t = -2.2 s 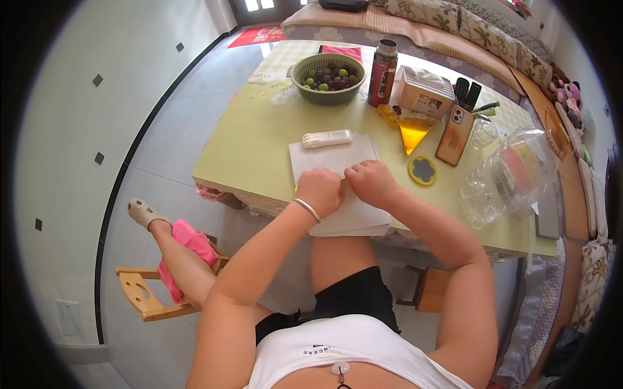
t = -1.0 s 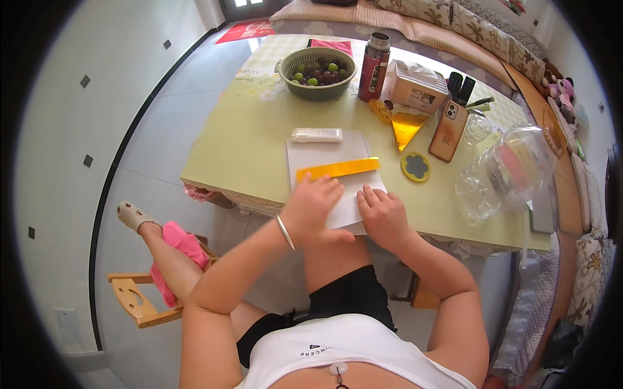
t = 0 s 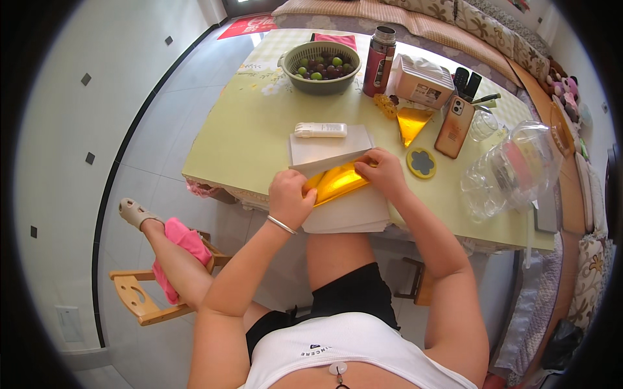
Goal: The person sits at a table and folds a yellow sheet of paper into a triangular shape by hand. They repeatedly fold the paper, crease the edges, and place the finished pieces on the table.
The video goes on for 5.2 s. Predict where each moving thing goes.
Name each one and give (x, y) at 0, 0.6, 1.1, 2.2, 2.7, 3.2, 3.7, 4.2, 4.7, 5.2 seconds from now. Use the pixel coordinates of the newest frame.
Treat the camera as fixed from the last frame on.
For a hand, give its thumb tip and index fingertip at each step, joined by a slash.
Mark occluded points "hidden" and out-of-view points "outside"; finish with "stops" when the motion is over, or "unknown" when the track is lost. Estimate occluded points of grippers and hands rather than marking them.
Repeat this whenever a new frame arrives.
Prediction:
gold foil paper sheet with white back: (336, 179) (336, 175) (327, 174) (338, 174) (336, 172) (329, 157) (332, 155) (333, 155) (334, 183) (334, 183)
left hand: (311, 190)/(305, 180) (353, 219)/(335, 178) (353, 224)/(344, 182) (309, 201)/(308, 195) (305, 180)/(309, 168) (347, 179)/(339, 181) (343, 173)/(337, 179) (342, 176)/(336, 179) (305, 212)/(314, 197) (311, 204)/(322, 195)
right hand: (359, 165)/(360, 163) (363, 160)/(369, 162) (338, 195)/(339, 165) (335, 221)/(332, 186) (368, 193)/(365, 188) (364, 175)/(364, 171) (345, 204)/(349, 167) (340, 209)/(346, 168) (364, 215)/(350, 200) (349, 214)/(348, 203)

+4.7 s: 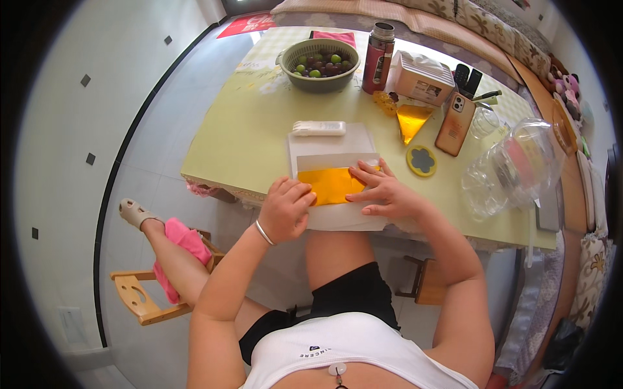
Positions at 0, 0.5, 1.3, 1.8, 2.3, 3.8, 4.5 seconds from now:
left hand: (304, 211)/(313, 196) (310, 203)/(321, 194) (310, 188)/(309, 169) (309, 190)/(305, 177) (310, 191)/(305, 177) (334, 211)/(331, 183) (342, 234)/(342, 190)
right hand: (363, 214)/(349, 199) (349, 212)/(347, 202) (338, 201)/(348, 202) (337, 201)/(346, 203) (338, 199)/(333, 183) (360, 188)/(355, 164) (349, 193)/(355, 155)

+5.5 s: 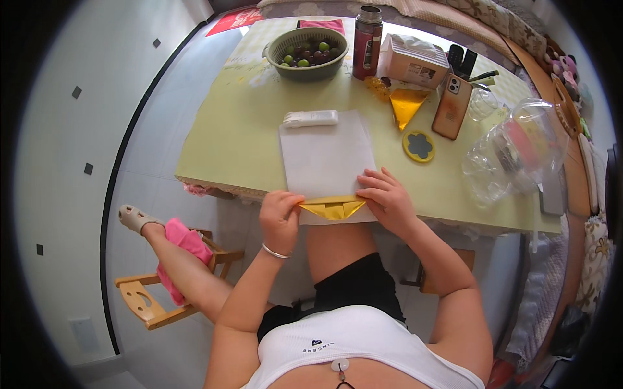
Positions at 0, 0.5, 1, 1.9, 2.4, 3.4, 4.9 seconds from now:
gold foil paper sheet with white back: (333, 207) (323, 181) (316, 188) (310, 193) (309, 201) (316, 197) (409, 101)
left hand: (297, 203)/(298, 196) (283, 201)/(284, 197) (280, 205)/(280, 197) (278, 212)/(276, 205) (279, 215)/(278, 210) (284, 214)/(282, 211) (316, 210)/(318, 204)
right hand: (363, 199)/(359, 185) (365, 187)/(364, 178) (358, 192)/(358, 188) (355, 182)/(347, 180) (349, 192)/(348, 194) (353, 191)/(352, 193) (413, 105)/(422, 99)

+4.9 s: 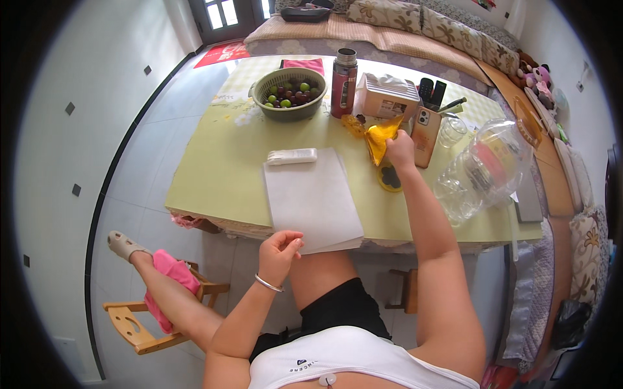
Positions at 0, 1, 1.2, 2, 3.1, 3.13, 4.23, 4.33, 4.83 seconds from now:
gold foil paper sheet with white back: (311, 201) (302, 206) (302, 206) (307, 207) (307, 193) (307, 191) (304, 191) (305, 191) (307, 186)
left hand: (299, 240)/(301, 235) (303, 249)/(302, 239) (298, 240)/(297, 236) (288, 218)/(287, 213) (278, 202)/(276, 203) (279, 201)/(275, 201) (279, 206)/(265, 190) (278, 205)/(266, 187) (310, 233)/(310, 201)
right hand: (387, 139)/(396, 132) (349, 239)/(344, 230) (346, 230)/(347, 228) (347, 194)/(347, 196) (346, 191)/(349, 193) (346, 190)/(349, 192) (342, 187)/(349, 189) (342, 188)/(349, 187) (319, 219)/(317, 187)

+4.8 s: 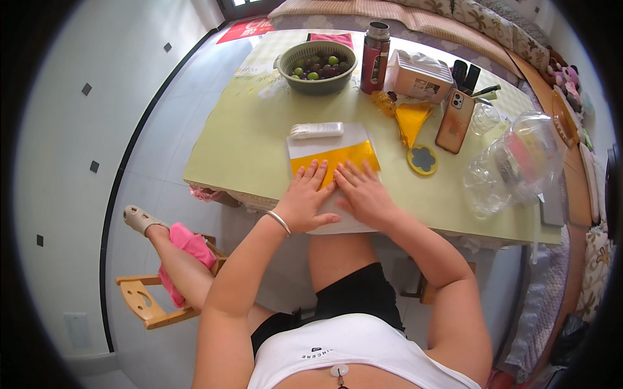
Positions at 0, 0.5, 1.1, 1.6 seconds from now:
left hand: (333, 212)/(334, 178) (297, 176)/(291, 152) (299, 175)/(293, 165) (296, 172)/(295, 174)
right hand: (343, 197)/(343, 164) (374, 166)/(372, 147) (365, 166)/(372, 147) (372, 152)/(371, 152)

